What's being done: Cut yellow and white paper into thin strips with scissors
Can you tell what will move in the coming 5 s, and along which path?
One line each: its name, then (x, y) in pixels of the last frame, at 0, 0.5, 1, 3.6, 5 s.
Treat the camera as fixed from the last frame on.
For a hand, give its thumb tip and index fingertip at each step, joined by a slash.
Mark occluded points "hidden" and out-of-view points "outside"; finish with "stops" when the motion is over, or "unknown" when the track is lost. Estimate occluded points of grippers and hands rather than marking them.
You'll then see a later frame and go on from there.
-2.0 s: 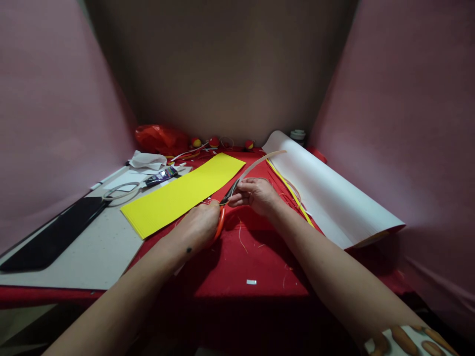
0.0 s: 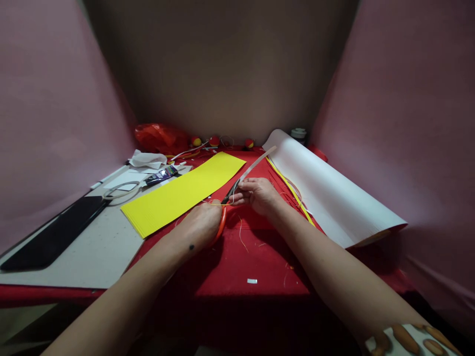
long white paper strip with yellow back: (237, 188) (233, 192) (231, 195) (224, 204) (225, 206)
left hand: (217, 222)/(218, 216) (219, 221)/(218, 220) (218, 218)/(216, 218) (222, 217)/(218, 214) (222, 213)/(220, 212)

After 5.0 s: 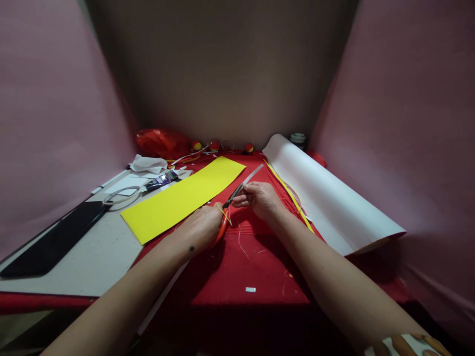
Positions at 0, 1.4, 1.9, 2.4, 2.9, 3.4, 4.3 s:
orange-handled scissors: (226, 206) (217, 177) (232, 186) (211, 170) (232, 178) (233, 186) (235, 188)
long white paper strip with yellow back: (224, 212) (219, 223) (220, 220) (215, 209) (236, 184) (225, 188) (223, 190)
left hand: (221, 219)/(220, 218) (226, 184)/(225, 184) (240, 200)/(240, 191) (221, 184)/(224, 171) (226, 195)/(225, 194) (225, 195)/(224, 195) (226, 196)/(227, 193)
right hand: (243, 186)/(244, 189) (249, 185)/(251, 185) (251, 182)/(253, 183) (256, 179)/(258, 178) (259, 178)/(263, 177) (253, 177)/(257, 177) (252, 179)/(255, 178)

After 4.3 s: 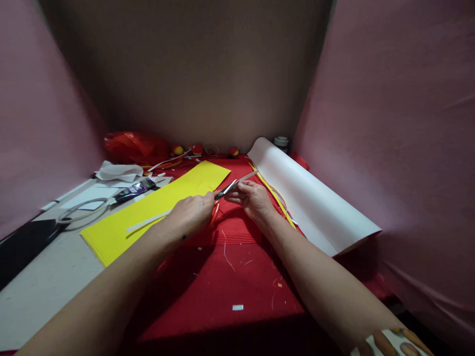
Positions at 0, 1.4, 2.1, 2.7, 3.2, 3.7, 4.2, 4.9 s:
orange-handled scissors: (219, 196) (219, 198) (220, 198) (219, 199) (218, 196) (219, 188) (220, 180) (216, 195)
long white paper strip with yellow back: (206, 199) (199, 197) (193, 199) (192, 199) (177, 206) (164, 211) (171, 210) (162, 213)

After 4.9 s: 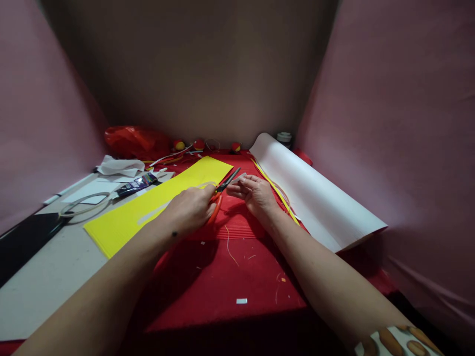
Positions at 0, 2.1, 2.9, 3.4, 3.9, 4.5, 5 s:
orange-handled scissors: (219, 190) hidden (205, 173) (204, 172) (203, 172) (185, 172) (191, 172)
long white paper strip with yellow back: (165, 207) (213, 188) (212, 187) (218, 186) (227, 184) (229, 179) (234, 179)
right hand: (239, 179)/(242, 180) (242, 179)/(243, 179) (240, 178)/(237, 178) (238, 181)/(233, 182) (237, 180)/(233, 183) (252, 170)/(242, 177) (246, 175)/(242, 174)

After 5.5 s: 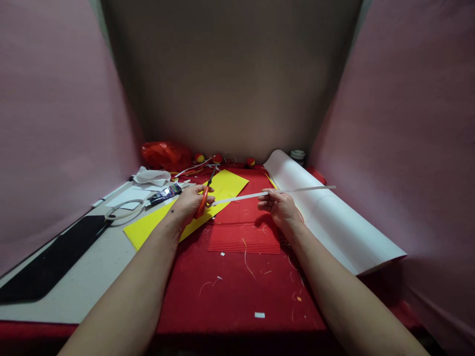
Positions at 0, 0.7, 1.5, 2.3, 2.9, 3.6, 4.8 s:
orange-handled scissors: (207, 187) (208, 186) (201, 179) (195, 176) (191, 173) (192, 178) (232, 203)
long white paper strip with yellow back: (260, 195) (267, 192) (270, 192) (257, 191) (262, 185) (281, 155) (261, 200)
left hand: (218, 199)/(214, 190) (217, 201)/(215, 187) (212, 191)/(207, 175) (206, 185)/(200, 172) (204, 185)/(201, 170) (210, 184)/(201, 176) (234, 221)/(237, 208)
right hand: (269, 192)/(265, 191) (277, 189)/(273, 188) (276, 190)/(273, 188) (263, 191)/(258, 192) (265, 191)/(261, 181) (273, 170)/(269, 173) (265, 194)/(262, 193)

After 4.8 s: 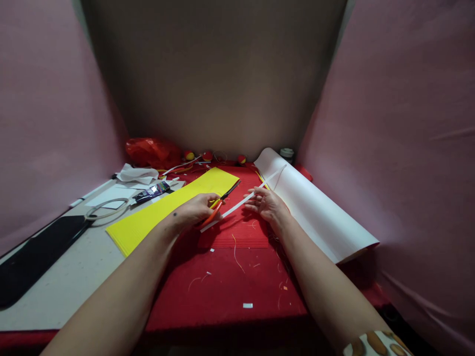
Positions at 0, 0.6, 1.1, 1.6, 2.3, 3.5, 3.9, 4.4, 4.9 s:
orange-handled scissors: (221, 201) (216, 201) (215, 202) (212, 204) (213, 208) hidden (216, 183) (238, 183) (230, 184)
long white paper strip with yellow back: (250, 197) (247, 196) (251, 192) (250, 194) (246, 200) (220, 216) (220, 216) (216, 217) (213, 214)
left hand: (223, 218)/(226, 205) (219, 218)/(221, 207) (214, 219)/(218, 210) (214, 218)/(217, 208) (213, 224)/(216, 215) unknown
right hand: (255, 191)/(251, 191) (249, 195)/(249, 191) (258, 186)/(259, 187) (264, 184)/(263, 182) (272, 181)/(274, 182) (270, 182)/(274, 184) (264, 184)/(267, 184) (258, 186)/(261, 185) (257, 186)/(259, 186)

